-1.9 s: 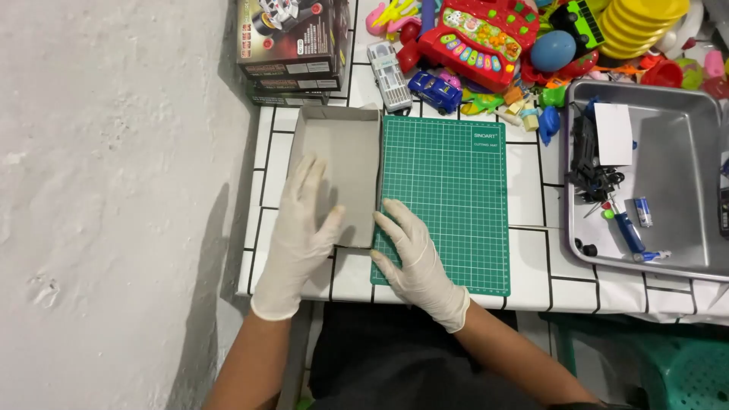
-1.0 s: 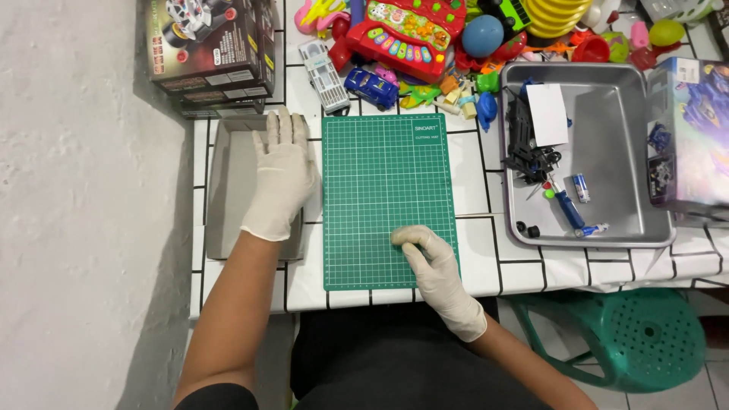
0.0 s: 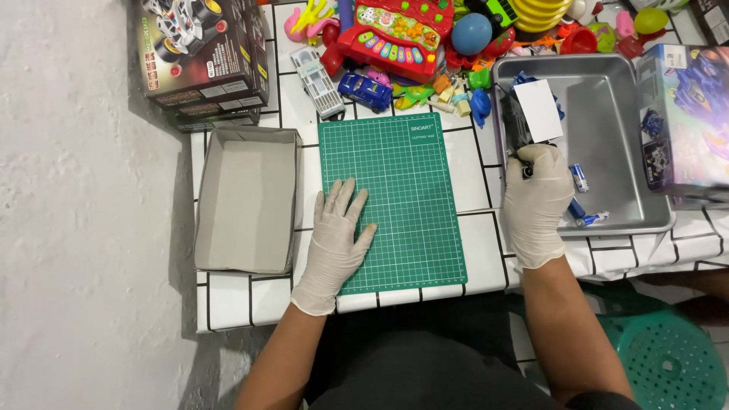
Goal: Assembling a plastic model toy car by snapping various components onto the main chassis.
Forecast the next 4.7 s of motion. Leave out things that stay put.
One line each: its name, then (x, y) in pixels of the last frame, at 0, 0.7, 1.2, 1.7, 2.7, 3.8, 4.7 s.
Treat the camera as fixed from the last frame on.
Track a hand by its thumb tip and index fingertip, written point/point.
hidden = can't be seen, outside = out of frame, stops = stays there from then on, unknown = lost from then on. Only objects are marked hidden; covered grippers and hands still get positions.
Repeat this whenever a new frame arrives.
black toy car chassis: (516, 128) (542, 129) (391, 202) (377, 189) stops
left hand: (376, 224)/(367, 191) (364, 213)/(353, 182) (380, 205)/(369, 170) (394, 239)/(372, 180) (382, 237)/(369, 187) stops
right hand: (514, 160)/(522, 157) (604, 118)/(608, 111) (377, 160)/(369, 148) (406, 255)/(409, 178) (402, 242)/(397, 185) stops

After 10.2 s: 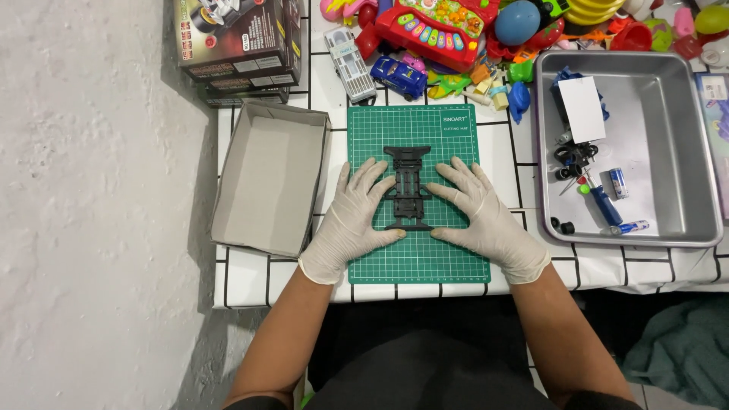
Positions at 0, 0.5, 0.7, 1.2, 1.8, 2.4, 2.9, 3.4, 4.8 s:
sticker sheet with white back: (582, 109) (582, 109) (582, 109) (582, 109) (582, 109) (582, 109) (582, 109) (582, 109) (672, 118)
left hand: (406, 237)/(396, 179) (407, 239)/(397, 180) (408, 239)/(398, 181) (408, 240)/(398, 181) (410, 240)/(400, 181) (409, 241)/(399, 182) (407, 240)/(398, 182) (405, 218)/(392, 163) (395, 198)/(391, 171)
right hand: (429, 238)/(425, 185) (429, 239)/(426, 185) (430, 238)/(426, 186) (431, 238)/(427, 186) (431, 238)/(427, 186) (431, 240)/(427, 187) (431, 240)/(427, 187) (462, 219)/(464, 178) (669, 130)/(675, 108)

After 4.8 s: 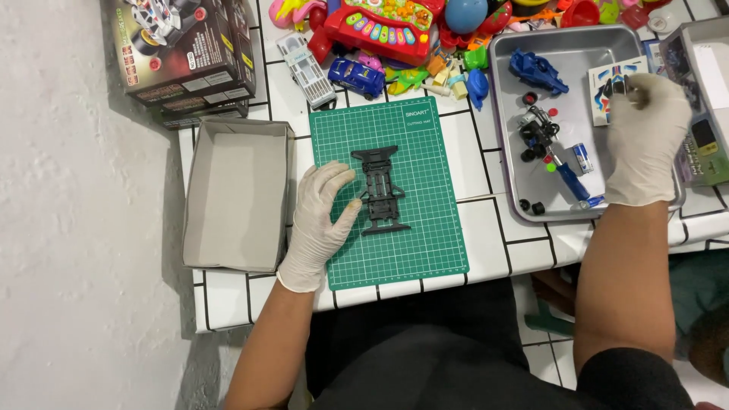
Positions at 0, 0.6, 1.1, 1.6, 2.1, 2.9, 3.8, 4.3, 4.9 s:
blue toy car body shell: (536, 71) (532, 75) (564, 63) (588, 93) (474, 217) (418, 186) (377, 173) (365, 178) (378, 183)
tiny blue plastic clip: hidden hidden hidden hidden hidden hidden (513, 124) (415, 132) (405, 173)
left hand: (360, 200)/(353, 174) (359, 201)/(355, 179) (359, 201)/(357, 184) (359, 202)/(357, 182) (452, 230)/(433, 178) (412, 202)/(406, 180) (367, 178)/(369, 155) (359, 171)/(364, 151) (371, 170)/(378, 162)
right hand: (622, 101)/(625, 79) (556, 90)/(550, 82) (581, 77)/(577, 68) (633, 70)/(617, 66) (461, 185)/(456, 171) (556, 135)/(545, 131) (517, 133)/(510, 111) (424, 136)/(411, 119) (414, 176)/(403, 157)

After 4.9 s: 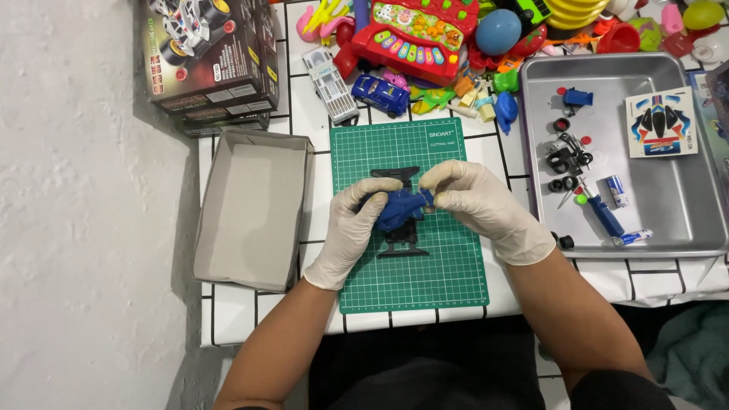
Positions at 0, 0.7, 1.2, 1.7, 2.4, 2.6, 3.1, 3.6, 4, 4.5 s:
blue toy car body shell: (400, 208) (396, 211) (395, 211) (394, 206) (390, 188) (387, 181) (404, 193) (439, 196) stops
left hand: (391, 192)/(400, 184) (394, 194)/(400, 187) (395, 195)/(401, 187) (391, 192)/(396, 182) (386, 184)/(382, 162) (379, 183)/(373, 160) (400, 197)/(395, 170) (400, 209)/(396, 175) (405, 221)/(403, 188) (406, 223)/(405, 193)
right hand: (436, 201)/(426, 180) (434, 204)/(423, 184) (428, 206)/(417, 183) (426, 198)/(414, 174) (430, 177)/(437, 138) (386, 222)/(403, 163) (402, 235)/(407, 176) (442, 236)/(444, 179) (435, 236)/(435, 183) (439, 234)/(439, 183)

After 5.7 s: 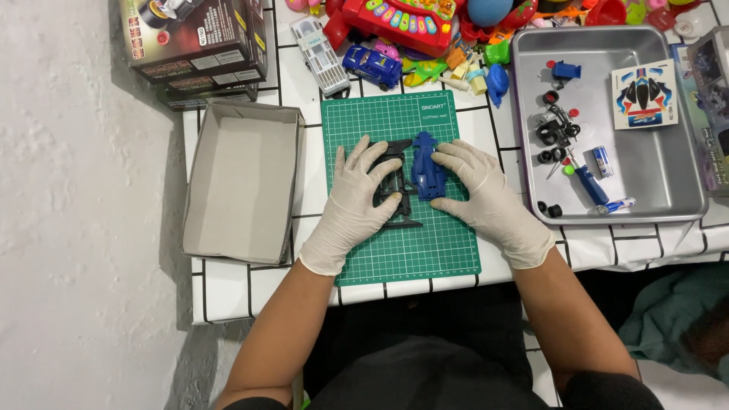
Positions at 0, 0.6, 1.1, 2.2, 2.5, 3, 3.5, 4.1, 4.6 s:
small blue rectangular car part: (566, 71) (566, 71) (566, 71) (571, 70) (469, 181) (456, 173) stops
left hand: (400, 197)/(400, 165) (399, 198)/(399, 166) (396, 189)/(396, 158) (381, 172)/(388, 159) stops
right hand: (428, 209)/(431, 155) (426, 208)/(427, 155) (434, 202)/(441, 149) (571, 91)/(572, 69) (469, 175)/(469, 162) (457, 188)/(456, 176) (458, 192)/(454, 164) (571, 111)/(566, 90) (568, 79)/(564, 87)

